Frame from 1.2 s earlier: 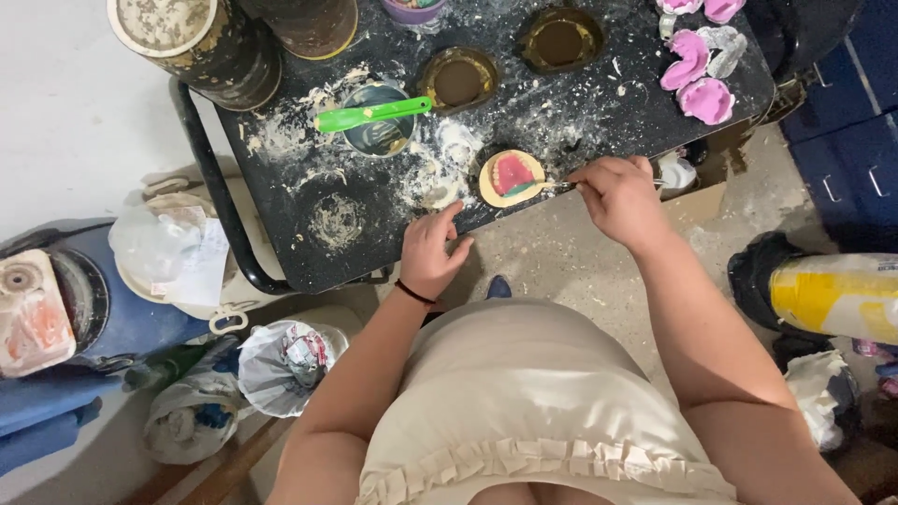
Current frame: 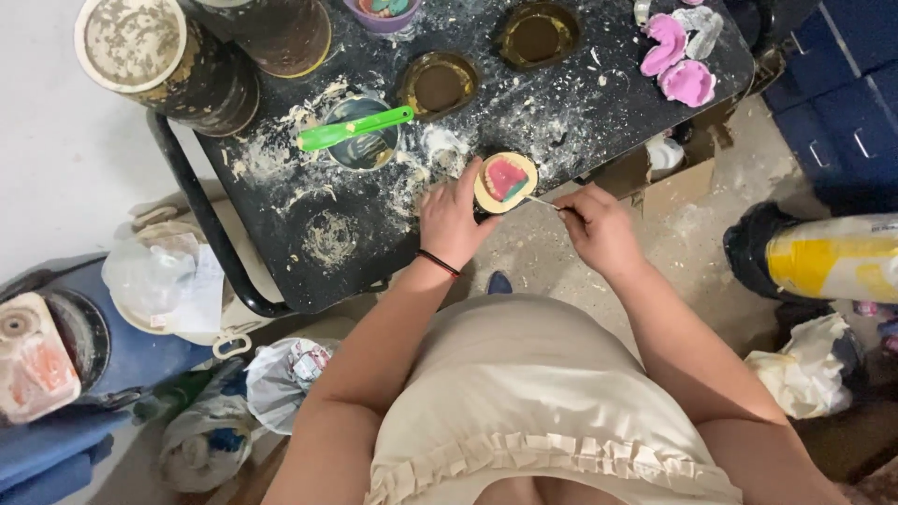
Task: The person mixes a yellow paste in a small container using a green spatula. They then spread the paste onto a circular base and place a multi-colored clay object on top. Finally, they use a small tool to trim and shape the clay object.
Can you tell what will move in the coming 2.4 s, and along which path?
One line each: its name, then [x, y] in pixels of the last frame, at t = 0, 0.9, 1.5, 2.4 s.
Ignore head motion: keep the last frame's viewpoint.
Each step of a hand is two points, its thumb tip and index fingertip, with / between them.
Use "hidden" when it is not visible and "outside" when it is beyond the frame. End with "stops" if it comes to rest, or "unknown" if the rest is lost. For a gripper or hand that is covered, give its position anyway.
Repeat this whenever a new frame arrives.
small metal sculpting tool: [551, 206] [376, 106] [407, 160] [538, 197]
left hand: [497, 221]/[474, 159] [376, 186]/[348, 93] [379, 175]/[348, 95] [464, 260]/[463, 243]
right hand: [562, 212]/[558, 206] [400, 131]/[398, 141] [419, 158]/[419, 152] [538, 199]/[538, 192]

